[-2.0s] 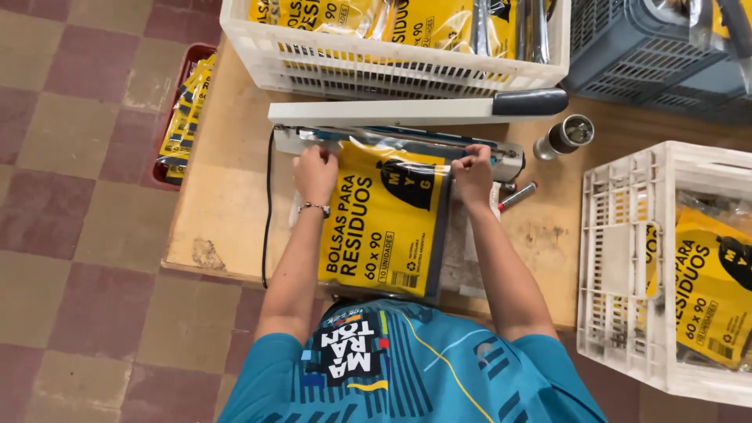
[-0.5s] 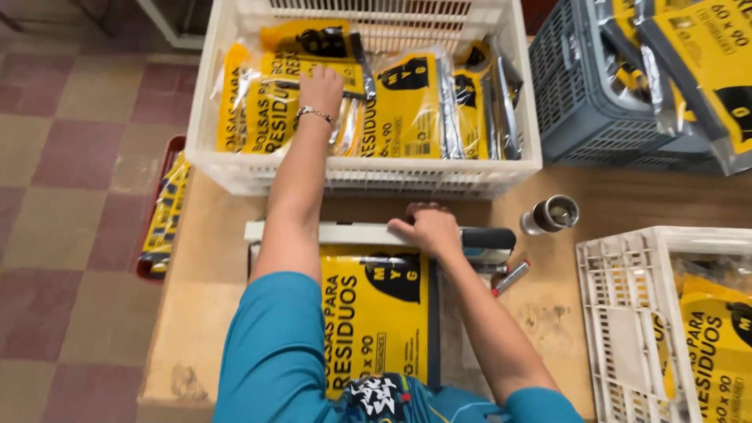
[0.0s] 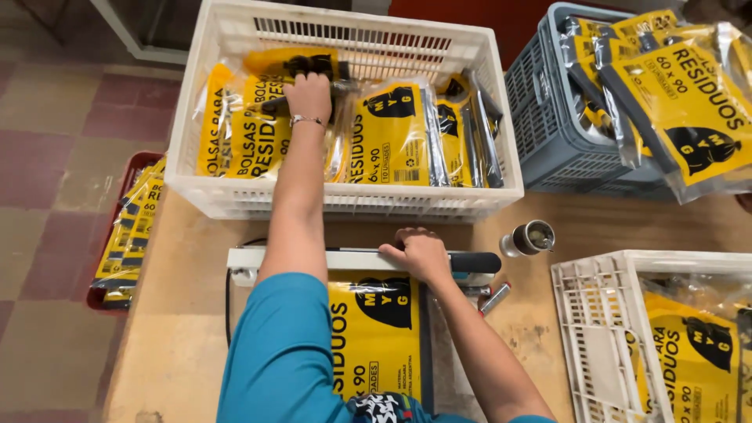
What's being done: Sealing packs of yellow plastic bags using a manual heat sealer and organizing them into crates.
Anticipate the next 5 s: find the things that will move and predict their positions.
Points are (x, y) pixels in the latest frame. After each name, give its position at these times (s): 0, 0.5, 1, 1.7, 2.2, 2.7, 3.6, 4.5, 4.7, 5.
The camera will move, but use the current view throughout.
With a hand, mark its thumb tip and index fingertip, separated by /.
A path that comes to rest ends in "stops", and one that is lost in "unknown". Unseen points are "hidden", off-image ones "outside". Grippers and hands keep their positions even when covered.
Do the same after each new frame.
white heat sealer lever with dark grip: (364, 261) (381, 261) (401, 267) (401, 267) (401, 267) (401, 267) (374, 258) (373, 265) (374, 264) (374, 257)
yellow pack of trash bags: (370, 343) (370, 343) (375, 346) (544, 354) (705, 377) (685, 376) stops
yellow pack of trash bags: (284, 129) (259, 194) (253, 348) (351, 332) (364, 345) (364, 329) (361, 328) (359, 343) (361, 339) (363, 324)
left hand: (318, 89)/(320, 88) (179, 220)/(176, 226) outside/(192, 413) (350, 417)/(357, 398) (369, 414)/(357, 383) (308, 286)/(293, 284) (296, 272)/(288, 279) (325, 311)/(305, 313) (342, 322)/(314, 319) (348, 320)/(315, 316)
right hand: (379, 247)/(399, 249) (390, 240)/(409, 244) (413, 339)/(448, 327) (597, 392)/(629, 383) (646, 328)/(664, 315) (419, 270)/(427, 267) (381, 229)/(400, 236) (371, 251)/(397, 248) (372, 250)/(399, 247) (382, 235)/(399, 236)

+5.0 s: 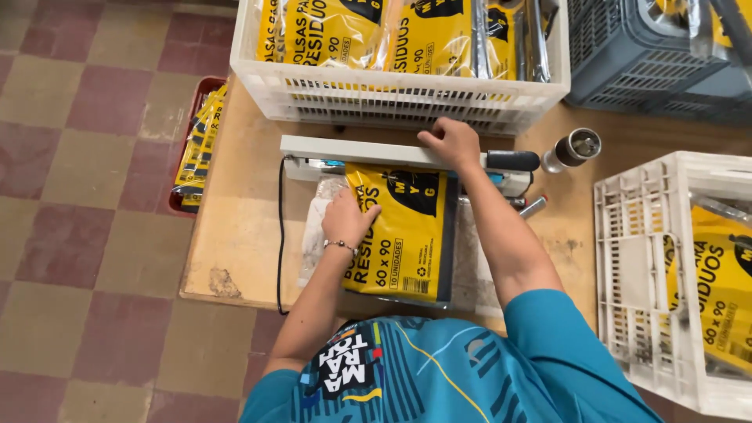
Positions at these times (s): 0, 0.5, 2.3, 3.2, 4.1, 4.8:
white heat sealer lever with dark grip: (409, 154) (421, 138) stops
yellow pack of trash bags: (397, 233) (409, 233) (707, 272) stops
yellow pack of trash bags: (334, 32) (334, 32) (330, 26) outside (397, 262) (391, 237)
left hand: (382, 206)/(353, 203) (387, 224)/(378, 228) (320, 34)/(293, 44) (348, 94)/(328, 103) (343, 199)/(338, 200) (334, 170)/(329, 178)
right hand: (418, 134)/(435, 137) (452, 214)/(472, 191) unknown

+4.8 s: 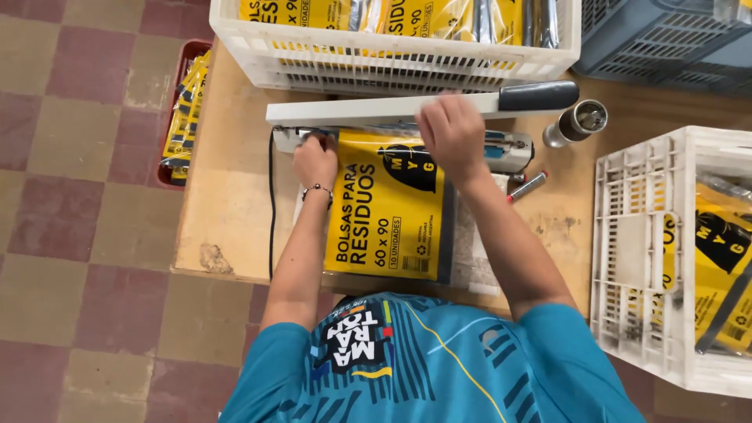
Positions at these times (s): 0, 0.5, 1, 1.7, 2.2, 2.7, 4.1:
white heat sealer lever with dark grip: (421, 108) (402, 128) (393, 122) (393, 121) (408, 117) (415, 107) (415, 107)
yellow pack of trash bags: (390, 208) (388, 213) (391, 200) (393, 196) (401, 208) (406, 207) (736, 266)
left hand: (331, 137)/(326, 145) (329, 139)/(323, 151) (342, 163)/(341, 171) (359, 169)/(351, 181) (383, 187)/(352, 184) (379, 195)/(365, 199) (372, 59)/(352, 77)
right hand: (416, 111)/(425, 118) (406, 110)/(428, 123) (402, 111)/(430, 122) (400, 108)/(433, 122) (417, 110)/(428, 106) (444, 207)/(456, 198) outside

